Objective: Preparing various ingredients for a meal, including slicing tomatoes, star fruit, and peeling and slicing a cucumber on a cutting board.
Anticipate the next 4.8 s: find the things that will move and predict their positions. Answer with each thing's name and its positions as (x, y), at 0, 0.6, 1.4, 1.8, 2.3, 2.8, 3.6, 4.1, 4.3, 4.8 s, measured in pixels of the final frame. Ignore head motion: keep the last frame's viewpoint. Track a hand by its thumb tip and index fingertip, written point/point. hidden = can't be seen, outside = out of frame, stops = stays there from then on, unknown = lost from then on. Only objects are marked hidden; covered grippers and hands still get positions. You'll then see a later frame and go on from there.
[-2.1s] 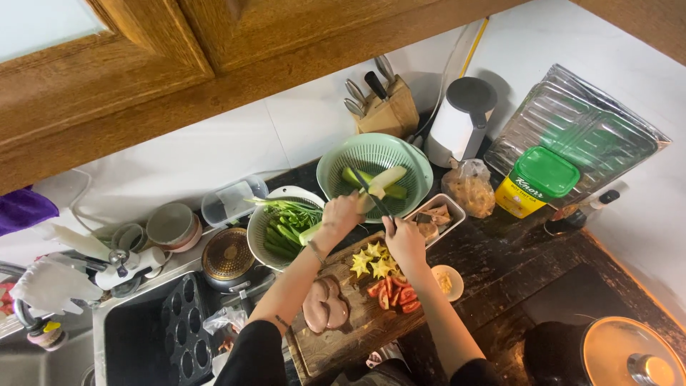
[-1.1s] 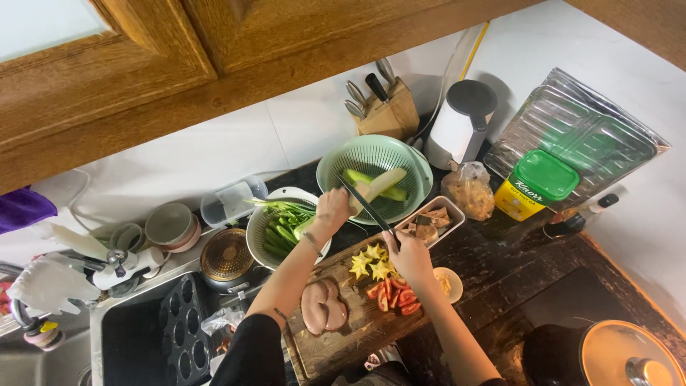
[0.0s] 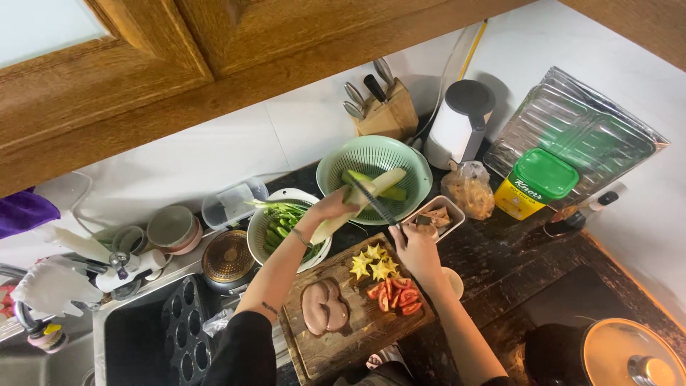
pale green vegetable stalk: (336, 218) (339, 208) (347, 198) (339, 203) (345, 206) (351, 199) (349, 205) (341, 202) (342, 200) (357, 201)

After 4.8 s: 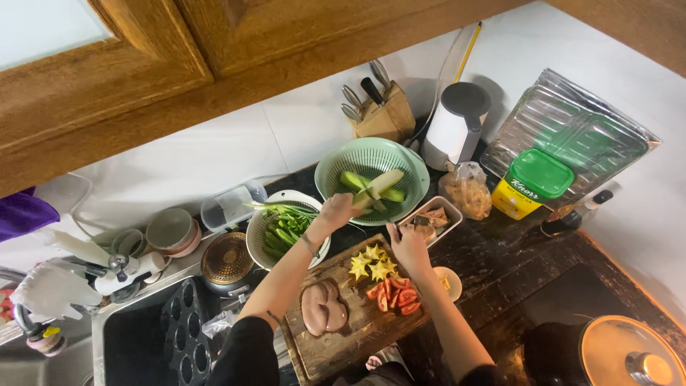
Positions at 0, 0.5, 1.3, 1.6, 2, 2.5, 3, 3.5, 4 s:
pale green vegetable stalk: (355, 203) (342, 201) (358, 198) (342, 199) (357, 200) (357, 195) (342, 194) (357, 197) (345, 190)
left hand: (359, 214)/(349, 206) (350, 205)/(339, 198) (362, 209)/(352, 199) (347, 203)/(338, 195) (358, 208)/(348, 202) (354, 205)/(344, 195) (341, 198)/(338, 196) (358, 206)/(347, 199) (351, 195)/(336, 182)
right hand: (389, 226)/(393, 229) (384, 233)/(388, 238) (391, 219)/(400, 231) (383, 233)/(385, 240) (384, 223)/(387, 223) (386, 216)/(396, 233) (378, 228)/(381, 231) (384, 221)/(393, 236) (388, 229)/(390, 231)

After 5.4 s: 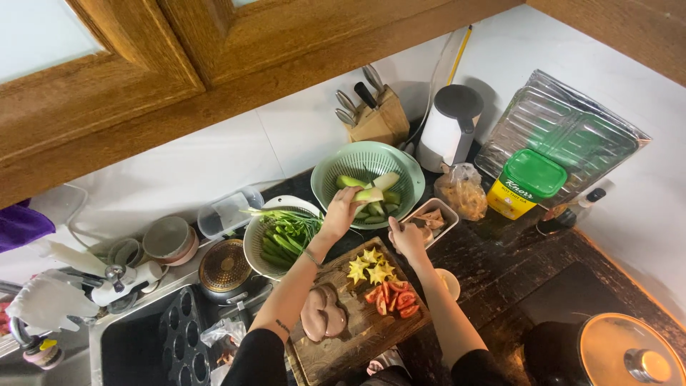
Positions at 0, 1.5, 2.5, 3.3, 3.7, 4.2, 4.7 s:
right hand: (390, 218)/(390, 236) (392, 235)/(393, 237) (391, 233)/(392, 233) (387, 230)/(390, 233) (389, 231)/(392, 239) (389, 242)/(391, 247) (389, 236)/(393, 242)

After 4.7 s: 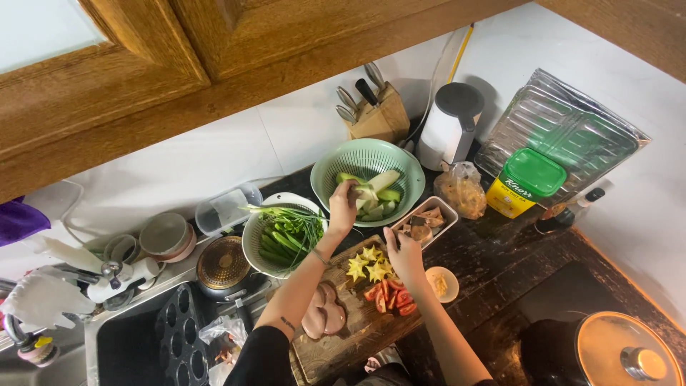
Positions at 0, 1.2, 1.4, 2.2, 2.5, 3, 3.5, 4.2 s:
black kitchen knife: (382, 212) (382, 210) (377, 193) (382, 212) (381, 207) (382, 210) (418, 208) (399, 220)
left hand: (355, 192)/(356, 183) (363, 189)/(360, 184) (366, 191)/(362, 185) (364, 187)/(361, 183) (367, 189)/(364, 184) (372, 189)/(372, 182) (368, 212)/(377, 208) (379, 205)/(375, 201)
right hand: (386, 228)/(390, 234) (389, 226)/(392, 230) (385, 218)/(389, 227) (388, 229)/(390, 232) (387, 223)/(391, 231) (394, 227)/(386, 240) (425, 224)/(410, 233) (409, 243)/(396, 253)

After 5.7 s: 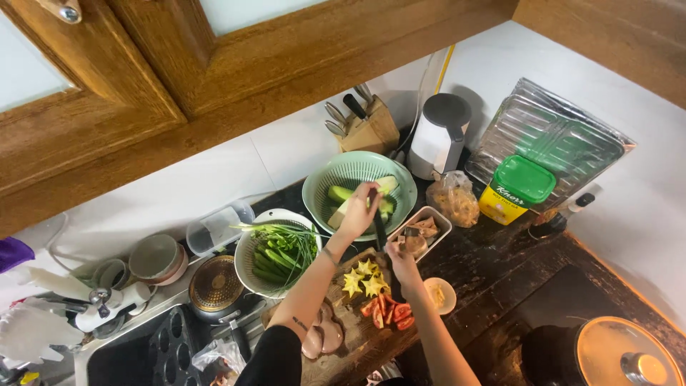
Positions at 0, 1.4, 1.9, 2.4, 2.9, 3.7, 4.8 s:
black kitchen knife: (379, 229) (374, 236) (375, 229) (365, 228) (363, 228) (363, 235) (362, 235)
pale green vegetable stalk: (359, 203) (330, 247) (327, 250) (332, 255) (330, 258) (327, 243) (329, 246)
left hand: (377, 195)/(374, 187) (351, 237)/(337, 211) (343, 244)/(330, 221) (350, 245)/(342, 225) (343, 250)/(339, 230) (343, 234)/(334, 213) (347, 233)/(346, 231)
right hand: (389, 241)/(382, 254) (386, 263)/(391, 258) (381, 244)/(387, 256) (377, 247)/(382, 253) (367, 236)/(373, 245) (376, 257)/(380, 260) (373, 254)/(377, 258)

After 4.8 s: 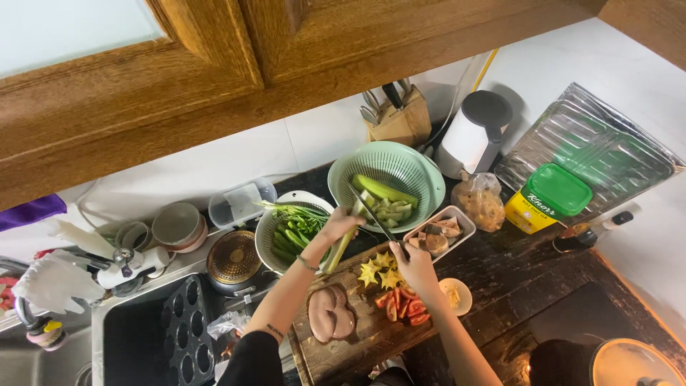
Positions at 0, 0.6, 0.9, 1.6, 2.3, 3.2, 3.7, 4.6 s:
black kitchen knife: (381, 224) (391, 221) (379, 228) (395, 223) (401, 221) (386, 229) (386, 225) (379, 226)
left hand: (365, 220)/(363, 219) (372, 224)/(369, 213) (363, 221)/(360, 217) (365, 222)/(366, 216) outside (367, 216)/(358, 216) (368, 219)/(364, 207) (366, 217)/(362, 214)
right hand: (391, 244)/(393, 248) (394, 231)/(396, 246) (391, 247)/(393, 252) (397, 232)/(397, 244) (414, 242)/(408, 254) (399, 255)/(400, 260) (394, 241)/(397, 249) (387, 244)/(389, 247)

